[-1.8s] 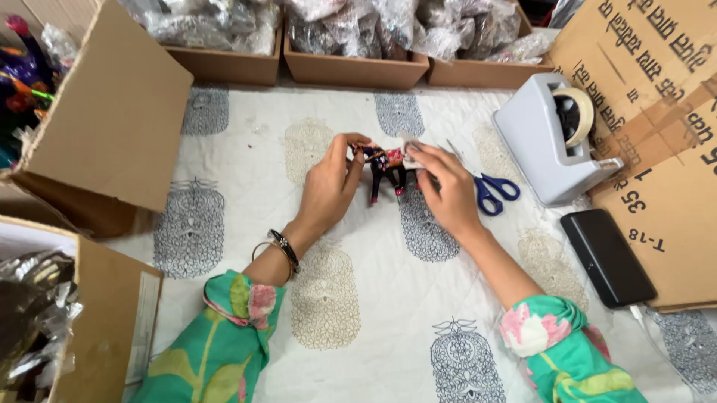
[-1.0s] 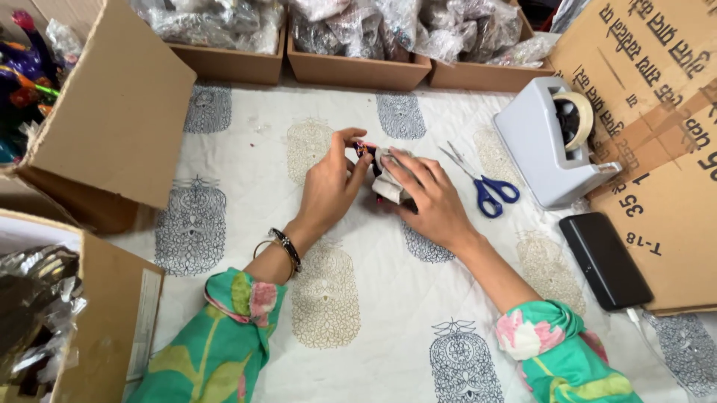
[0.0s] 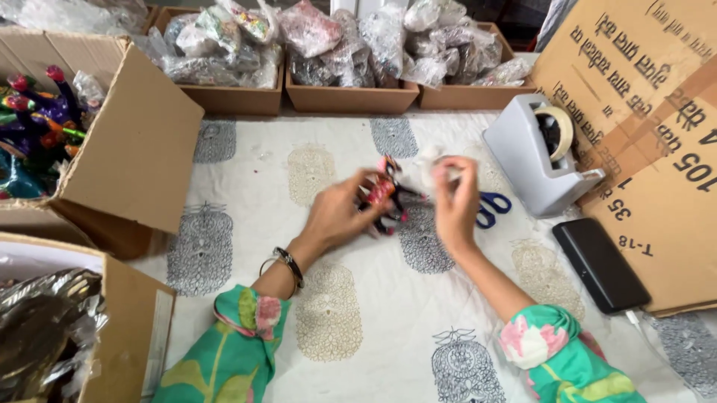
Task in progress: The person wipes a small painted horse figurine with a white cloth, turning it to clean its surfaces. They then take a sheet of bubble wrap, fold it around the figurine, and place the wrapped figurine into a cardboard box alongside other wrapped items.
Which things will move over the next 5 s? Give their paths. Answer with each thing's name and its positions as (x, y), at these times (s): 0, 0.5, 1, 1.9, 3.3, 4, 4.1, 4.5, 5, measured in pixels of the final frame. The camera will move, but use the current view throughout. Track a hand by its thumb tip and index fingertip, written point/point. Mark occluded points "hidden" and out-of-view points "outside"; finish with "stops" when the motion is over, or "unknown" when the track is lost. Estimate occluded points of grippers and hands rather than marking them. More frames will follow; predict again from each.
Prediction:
small painted black horse figurine: (383, 195) (395, 199) (389, 198) (378, 186) (390, 180) (397, 180) (394, 182) (386, 182) (392, 190)
white wiping cloth: (437, 168) (436, 191) (426, 181) (403, 203) (387, 173) (436, 207) (435, 205) (433, 187) (416, 187)
left hand: (393, 207)/(378, 174) (382, 206)/(382, 186) (396, 223)/(380, 193) (388, 218)/(367, 165) (376, 200)/(364, 167) (375, 196)/(372, 180) (381, 209)/(375, 180) (363, 195)/(365, 178) (370, 198)/(375, 179)
right hand: (439, 169)/(442, 165) (433, 202)/(430, 196) (433, 187)/(423, 180) (410, 209)/(411, 209) (406, 201)/(387, 187) (420, 180)/(419, 171) (425, 182)/(418, 174) (437, 185)/(433, 182) (420, 192)/(400, 177)

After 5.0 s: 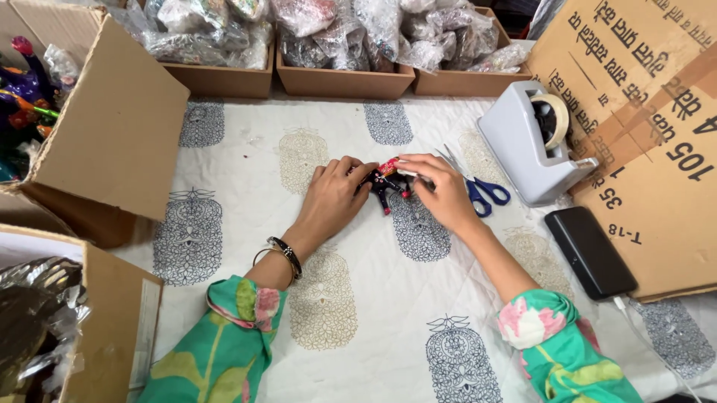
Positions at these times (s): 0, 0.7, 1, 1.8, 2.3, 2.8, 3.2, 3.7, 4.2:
white wiping cloth: (414, 176) (403, 173) (428, 180) (417, 157) (433, 195) (411, 195) (410, 169) (415, 166) (424, 193)
left hand: (368, 185)/(373, 166) (372, 189)/(374, 169) (373, 190)/(374, 168) (373, 193)/(373, 163) (372, 193)/(372, 171) (374, 195)/(373, 172) stops
right hand: (418, 181)/(398, 164) (415, 183)/(395, 176) (437, 169)/(429, 179) (426, 168)/(407, 147) (448, 195)/(430, 196) (425, 204)/(405, 198) (431, 180)/(408, 170) (428, 174)/(410, 165) (432, 187)/(428, 192)

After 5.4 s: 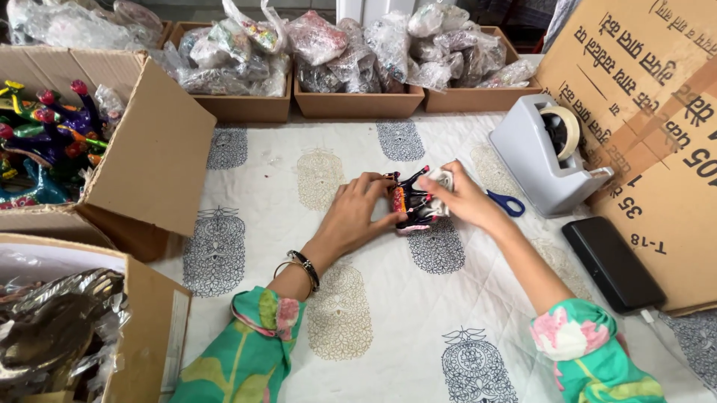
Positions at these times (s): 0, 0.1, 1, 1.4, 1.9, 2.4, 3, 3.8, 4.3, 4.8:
small painted black horse figurine: (408, 203) (410, 204) (411, 210) (407, 205) (408, 206) (409, 203) (408, 193) (402, 210) (396, 212) (391, 206)
white wiping cloth: (439, 186) (446, 189) (404, 180) (431, 185) (427, 191) (435, 207) (442, 185) (430, 196) (404, 195) (423, 208)
left hand: (404, 217)/(388, 184) (403, 222)/(389, 187) (392, 209)/(391, 182) (384, 209)/(389, 185) (380, 204)/(389, 185) (378, 203)/(390, 184) (391, 206)/(380, 162) (395, 222)/(391, 197) (395, 222)/(385, 194) (393, 215)/(382, 190)
right hand: (425, 184)/(439, 175) (444, 172)/(459, 166) (426, 195)/(405, 186) (439, 184)/(423, 177) (435, 191)/(425, 183) (431, 230)/(422, 204) (423, 200)/(420, 184) (432, 203)/(415, 190) (411, 206)/(400, 193) (410, 212)/(406, 202)

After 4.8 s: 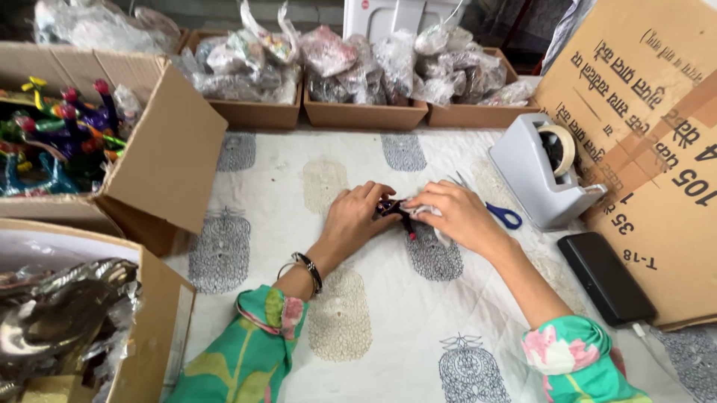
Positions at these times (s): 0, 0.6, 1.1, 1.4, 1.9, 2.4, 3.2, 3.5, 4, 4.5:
small painted black horse figurine: (397, 210) (400, 209) (409, 214) (388, 216) (415, 206) (390, 206) (380, 204) (387, 203) (385, 207) (408, 189)
white wiping cloth: (428, 214) (429, 208) (438, 180) (407, 197) (432, 193) (405, 194) (398, 195) (415, 197) (397, 198) (434, 194)
left hand: (398, 220)/(389, 195) (396, 209)/(385, 202) (392, 200)/(382, 202) (383, 193)/(377, 192) (401, 203)/(397, 180) (384, 186)/(375, 194) (376, 183)/(374, 178) (373, 184)/(371, 183) (378, 183)/(377, 181) (386, 189)/(375, 161)
right hand: (415, 218)/(411, 208) (425, 219)/(413, 200) (421, 187)/(436, 169) (405, 226)/(399, 193) (418, 202)/(424, 194) (407, 208)/(396, 181) (413, 216)/(388, 192) (421, 224)/(403, 202) (383, 232)/(392, 186) (417, 199)/(421, 181)

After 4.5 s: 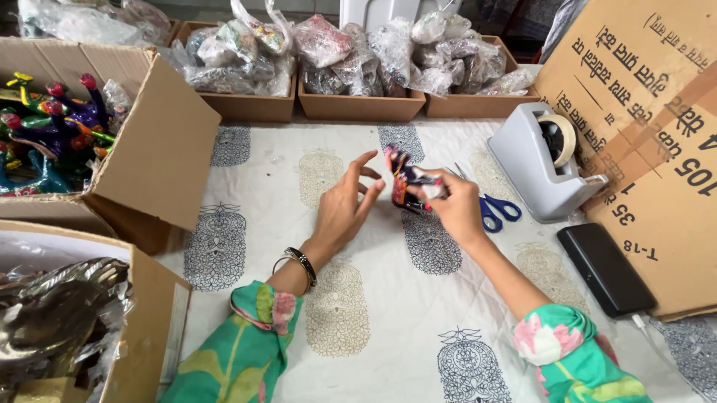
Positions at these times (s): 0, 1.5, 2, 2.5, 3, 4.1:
small painted black horse figurine: (406, 182) (417, 182) (417, 194) (395, 200) (396, 190) hidden
white wiping cloth: (431, 187) (432, 174) (452, 200) (410, 201) (415, 196) (399, 204)
left hand: (383, 182)/(371, 154) (392, 194)/(387, 176) (397, 209)/(388, 191) (386, 194)/(382, 189) (337, 157)/(364, 154) (405, 236)/(397, 176)
right hand: (414, 192)/(419, 174) (425, 180)/(423, 162) (438, 175)/(441, 183) (390, 224)/(410, 172) (404, 206)/(402, 176) (398, 213)/(415, 181)

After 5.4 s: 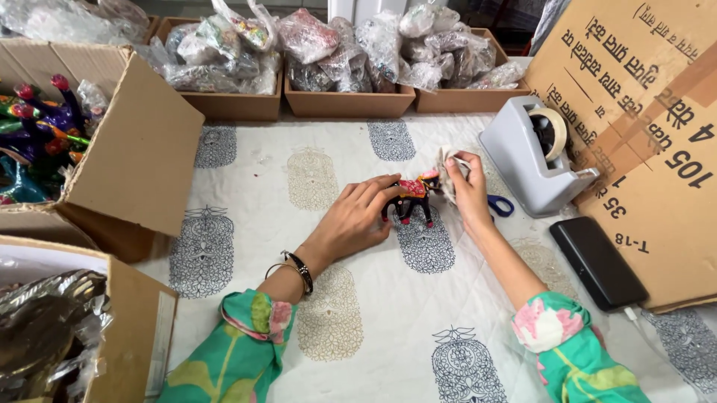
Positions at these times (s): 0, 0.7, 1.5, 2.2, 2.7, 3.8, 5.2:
small painted black horse figurine: (412, 194) (390, 195) (370, 211) (398, 187) (390, 207) (371, 193) (376, 185)
white wiping cloth: (447, 176) (397, 180) (385, 199) (427, 187) (446, 172) (390, 193) (403, 189)
left hand: (385, 221)/(402, 189) (394, 210)/(379, 184) (363, 176)/(354, 169) (389, 200)/(381, 172) (372, 187)/(363, 168) (371, 182)/(346, 164) (383, 201)/(371, 173)
right hand: (447, 160)/(446, 155) (384, 222)/(395, 170) (381, 224)/(388, 176) (408, 193)/(428, 185) (442, 172)/(443, 160) (391, 214)/(388, 182) (397, 203)/(398, 172)

